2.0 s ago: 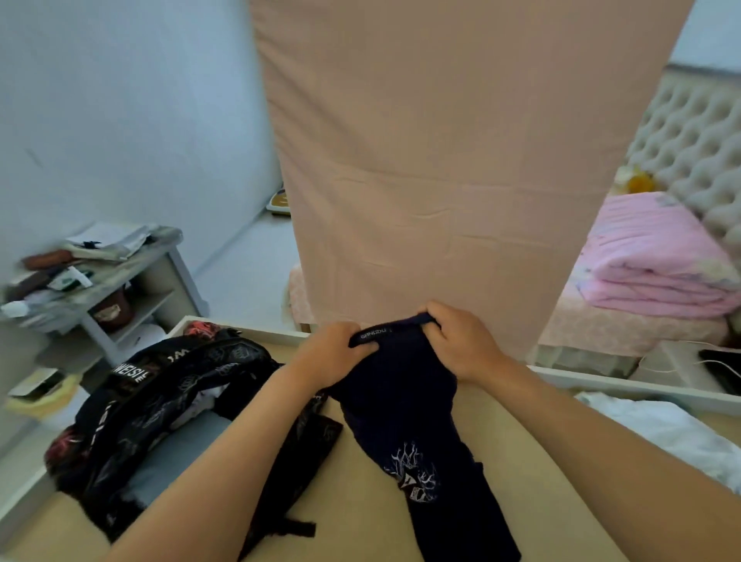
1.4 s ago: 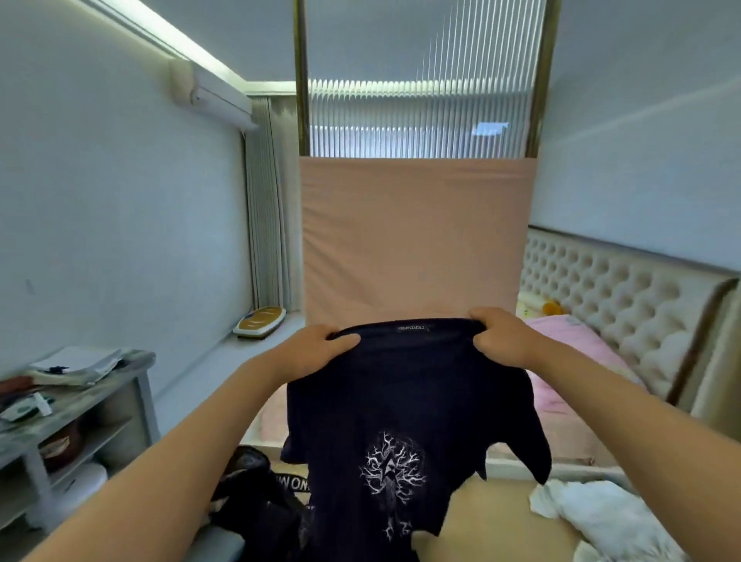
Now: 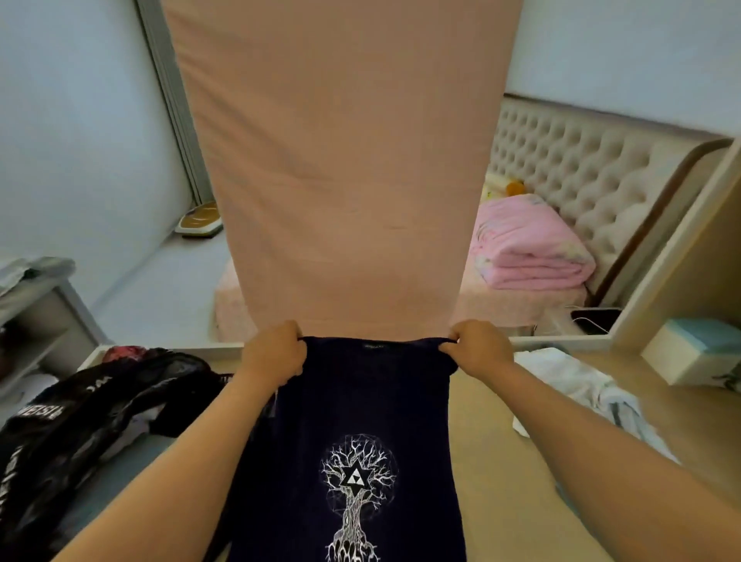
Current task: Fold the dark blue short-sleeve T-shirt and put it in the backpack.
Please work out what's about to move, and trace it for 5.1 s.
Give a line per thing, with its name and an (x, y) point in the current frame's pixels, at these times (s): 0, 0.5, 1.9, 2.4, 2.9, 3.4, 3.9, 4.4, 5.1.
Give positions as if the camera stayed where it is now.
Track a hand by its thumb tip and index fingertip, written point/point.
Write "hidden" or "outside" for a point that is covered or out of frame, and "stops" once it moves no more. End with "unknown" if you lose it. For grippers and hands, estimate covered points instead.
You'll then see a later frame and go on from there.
dark blue short-sleeve T-shirt: (353, 469) (370, 465) (399, 464) (384, 468) (394, 466) (388, 481) (393, 496) (402, 440) (401, 424)
left hand: (295, 342)/(296, 346) (338, 392)/(325, 358) (394, 424)/(390, 398) (339, 429)/(325, 402) (345, 471)/(344, 458) outside outside (343, 420)/(340, 410) (341, 446)/(353, 405)
right hand: (442, 344)/(456, 354) (410, 395)/(410, 363) (419, 419)/(415, 394) (399, 437)/(407, 414) (411, 436)/(405, 401) outside (456, 546)/(459, 552) (455, 432)/(445, 414) (459, 438)/(444, 420)

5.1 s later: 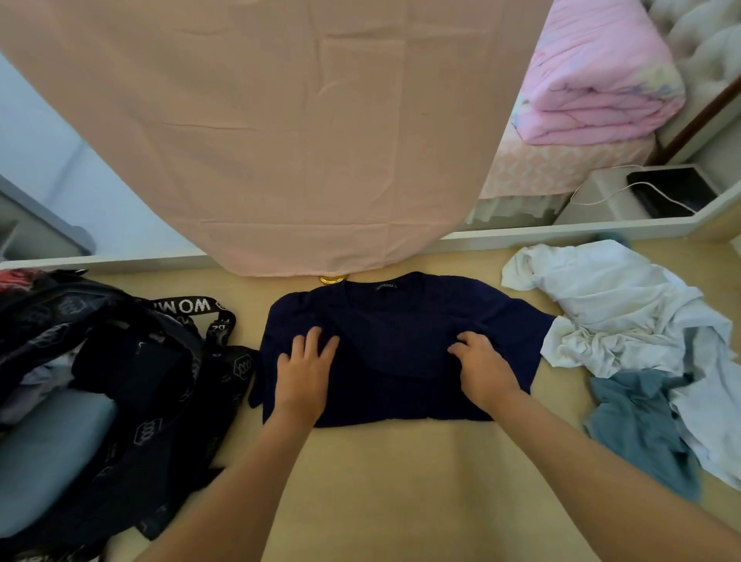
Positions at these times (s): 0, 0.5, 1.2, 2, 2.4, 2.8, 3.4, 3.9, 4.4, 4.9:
dark blue short-sleeve T-shirt: (394, 353) (395, 358) (383, 346) (383, 389) (380, 411) (378, 427) (386, 413) (395, 415) (378, 424) (373, 412)
left hand: (316, 382)/(330, 333) (292, 326)/(299, 323) (282, 397)/(258, 386) (264, 479)/(268, 444) (285, 492)/(293, 497) (413, 421)/(420, 416) (500, 375)/(495, 350) (529, 367)/(549, 371) (439, 373)/(459, 379) (485, 395)/(516, 390)
right hand: (467, 368)/(450, 344) (469, 337)/(461, 336) (487, 365)/(507, 361) (490, 435)/(485, 384) (466, 486)/(440, 482) (534, 398)/(525, 376) (557, 397)/(569, 385) (537, 400)/(554, 386) (484, 461)/(483, 462) (506, 430)/(515, 411)

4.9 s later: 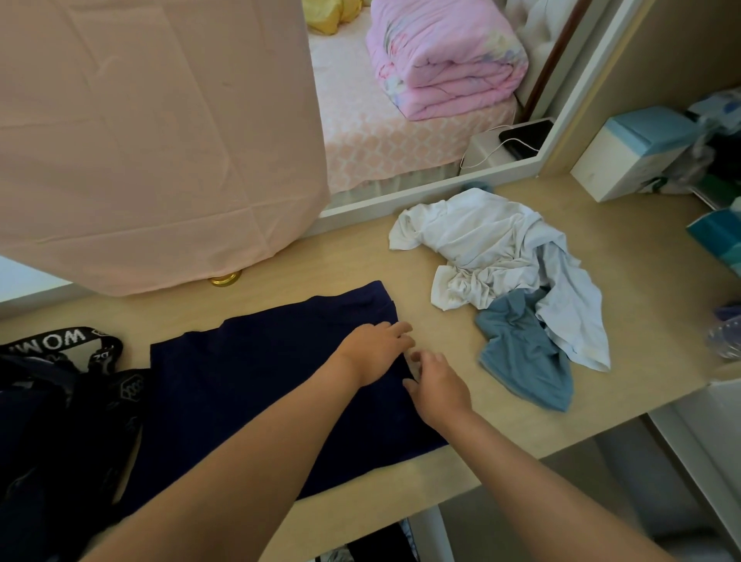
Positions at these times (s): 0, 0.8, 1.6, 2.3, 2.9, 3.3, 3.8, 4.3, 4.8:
dark blue short-sleeve T-shirt: (278, 394) (239, 421) (313, 392) (316, 384) (322, 384) (321, 382) (314, 384) (328, 384) (318, 385)
left hand: (381, 349)/(409, 338) (226, 418)/(246, 377) (230, 438)/(236, 407) (243, 428)/(239, 407) (274, 391)/(287, 369) (253, 427)/(239, 412) (242, 410)/(233, 417) (265, 416)/(267, 421) (233, 390)/(239, 387)
right hand: (406, 375)/(413, 357) (266, 426)/(267, 418) (328, 375)/(330, 358) (263, 383)/(267, 401) (264, 362)/(268, 346) (251, 362)/(261, 365) (261, 363)/(222, 349) (290, 377)/(285, 380) (264, 360)/(253, 358)

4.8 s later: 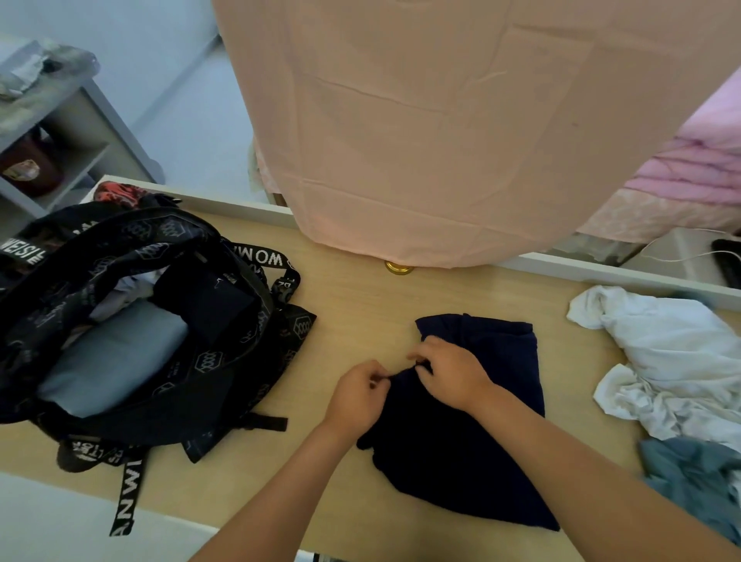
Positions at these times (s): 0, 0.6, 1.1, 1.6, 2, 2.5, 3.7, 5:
dark blue short-sleeve T-shirt: (463, 419) (452, 415) (452, 411) (444, 409) (446, 409) (427, 409) (422, 409) (449, 420)
left hand: (385, 377)/(390, 378) (356, 347)/(354, 316) (359, 377)/(348, 374) (355, 372)/(363, 360) (414, 446)/(413, 404) (340, 429)/(335, 414) (344, 382)/(316, 342) (386, 411)/(382, 405)
right hand: (419, 365)/(407, 357) (402, 368)/(388, 353) (389, 355)/(383, 343) (418, 361)/(402, 342) (443, 326)/(447, 341) (415, 369)/(408, 344) (343, 338)/(337, 340) (428, 348)/(414, 342)

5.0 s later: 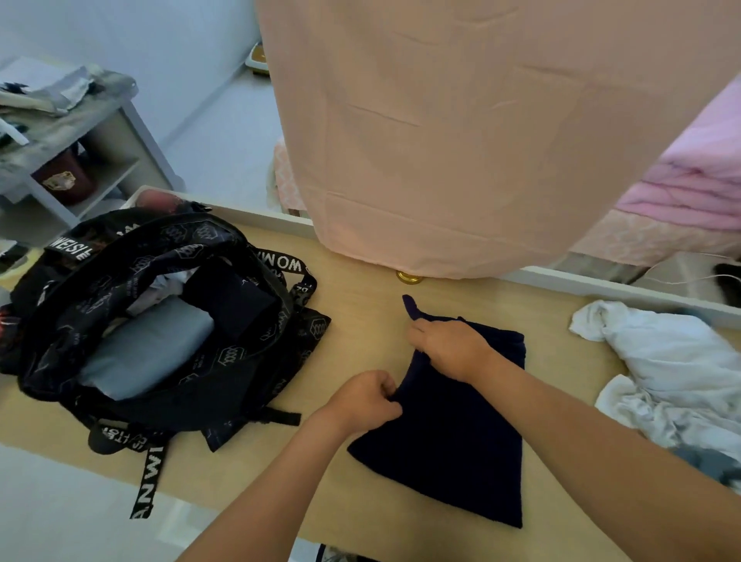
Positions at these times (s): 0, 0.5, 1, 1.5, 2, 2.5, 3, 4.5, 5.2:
dark blue short-sleeve T-shirt: (457, 417) (483, 418) (446, 438) (437, 427) (429, 428) (430, 424) (394, 445) (387, 419) (403, 408)
left hand: (397, 406)/(394, 400) (456, 424)/(472, 412) (431, 446)/(441, 434) (369, 425)/(366, 422) (396, 422)/(415, 403) (381, 409)/(382, 370) (375, 436)/(381, 387) (381, 483)/(388, 427) (377, 409)/(369, 400)
right hand: (439, 350)/(425, 344) (546, 452)/(527, 403) (495, 459)/(474, 407) (451, 473)/(455, 439) (456, 454)/(451, 423) (460, 453)/(471, 409) (425, 522)/(416, 461) (427, 422)/(418, 392) (434, 400)/(437, 381)

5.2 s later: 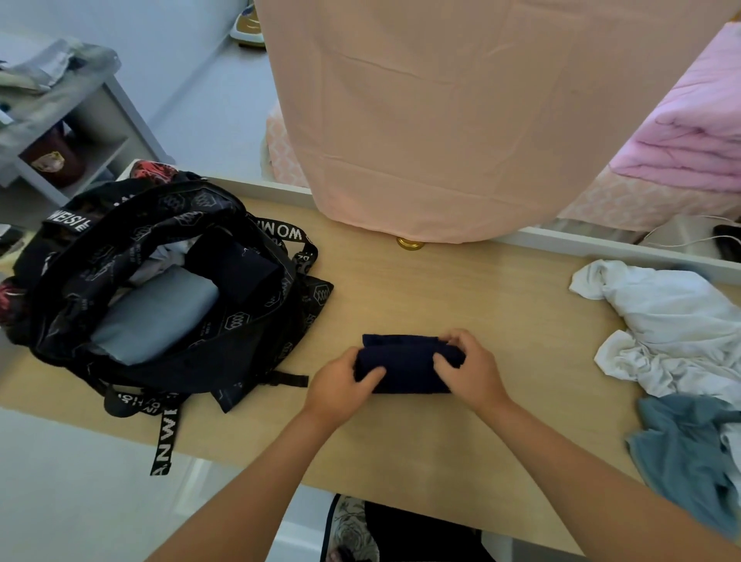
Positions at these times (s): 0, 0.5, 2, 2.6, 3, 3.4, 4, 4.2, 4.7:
dark blue short-sleeve T-shirt: (406, 365) (395, 351) (181, 368) (168, 323) (168, 333) (195, 344) (199, 343) (207, 319) (177, 348)
left hand: (382, 367)/(373, 360) (381, 331)/(380, 312) (190, 380)/(182, 343) (182, 371)/(185, 382) (153, 355)/(154, 340) (164, 358)/(165, 350) (189, 338)/(198, 322) (209, 305)/(213, 289) (442, 323)/(449, 314)
right hand: (437, 357)/(439, 339) (420, 358)/(401, 319) (234, 362)/(208, 340) (204, 305)/(182, 310) (182, 315)/(176, 305) (206, 319)/(209, 302) (202, 344)/(202, 315) (219, 305)/(223, 285) (489, 343)/(497, 331)

